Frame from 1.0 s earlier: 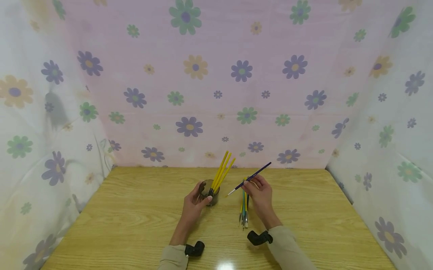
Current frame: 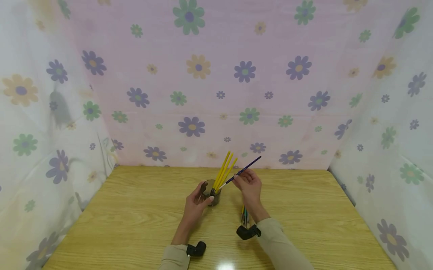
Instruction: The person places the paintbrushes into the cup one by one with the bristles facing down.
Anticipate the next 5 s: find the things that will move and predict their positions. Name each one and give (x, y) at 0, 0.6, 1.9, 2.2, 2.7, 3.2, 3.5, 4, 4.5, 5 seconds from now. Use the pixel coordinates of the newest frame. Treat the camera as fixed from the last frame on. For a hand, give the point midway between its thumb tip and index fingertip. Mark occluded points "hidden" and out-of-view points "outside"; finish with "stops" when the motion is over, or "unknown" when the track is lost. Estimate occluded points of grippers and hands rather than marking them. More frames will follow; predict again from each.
dark blue paintbrush: (239, 173) (234, 173) (227, 178) stops
right hand: (233, 173) (228, 174) (223, 179) (229, 183) (244, 187) (249, 192) (245, 194) (243, 197) stops

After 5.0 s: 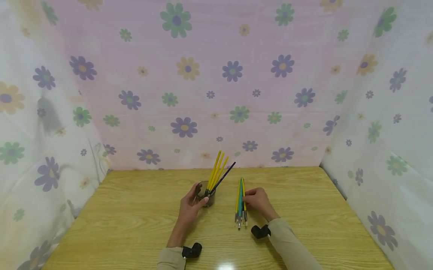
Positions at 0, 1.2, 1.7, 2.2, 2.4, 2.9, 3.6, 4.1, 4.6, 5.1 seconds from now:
yellow paintbrush: (245, 200) (247, 195) (247, 195) (245, 190) (244, 187) (239, 179) (236, 168) (231, 167) (224, 168) (220, 167)
right hand: (239, 197) (244, 191) (244, 188) (241, 184) (240, 182) (234, 176) (231, 166) (227, 165) (219, 167) (214, 168)

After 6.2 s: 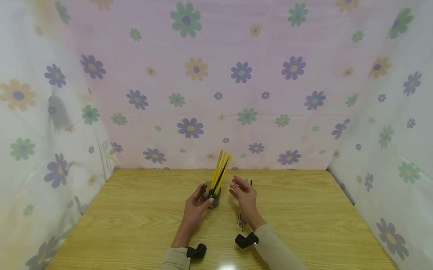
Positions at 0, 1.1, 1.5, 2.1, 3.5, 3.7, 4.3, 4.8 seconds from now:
dark purple paintbrush: (249, 201) (249, 201) (249, 201) (250, 201) (256, 200) (256, 200) (252, 189) (248, 183)
right hand: (228, 179) (253, 195) (249, 196) (247, 197) (251, 196) (250, 195) (247, 186) (243, 183)

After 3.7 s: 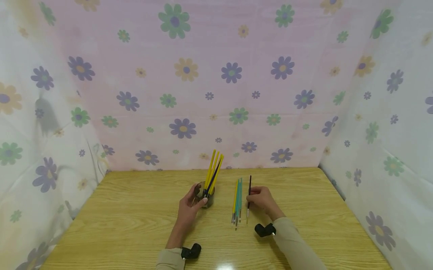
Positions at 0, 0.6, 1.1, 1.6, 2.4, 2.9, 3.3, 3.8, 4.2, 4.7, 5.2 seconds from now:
dark purple paintbrush: (249, 198) (245, 188) (241, 182) (236, 177) (229, 174) (226, 174) (221, 174) (219, 176) (217, 181) stops
right hand: (244, 194) (240, 185) (236, 182) (230, 177) (225, 173) (220, 173) (215, 173) (213, 176) (213, 180) (221, 185) (236, 188)

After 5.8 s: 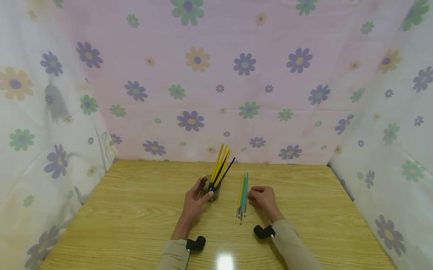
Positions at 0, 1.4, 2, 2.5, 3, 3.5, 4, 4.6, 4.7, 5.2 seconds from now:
thin teal paintbrush: (246, 196) (249, 194) (251, 193) (249, 189) (243, 181) (243, 171) (234, 169) (226, 168) (225, 168) (220, 172)
right hand: (246, 190) (246, 192) (246, 189) (246, 185) (239, 180) (237, 172) (228, 169) (220, 169) (219, 169) (219, 174)

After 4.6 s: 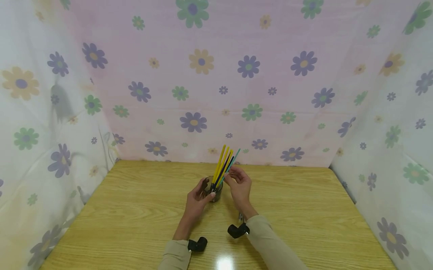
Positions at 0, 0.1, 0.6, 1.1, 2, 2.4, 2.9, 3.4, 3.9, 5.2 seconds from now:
teal paintbrush: (245, 200) (245, 200) (245, 200) (245, 200) (245, 200) (245, 200) (248, 201) (249, 200) (250, 198) (253, 188)
right hand: (222, 171) (222, 171) (221, 175) (228, 181) (245, 194) (242, 197) (243, 198) (244, 198) (245, 196) (249, 187)

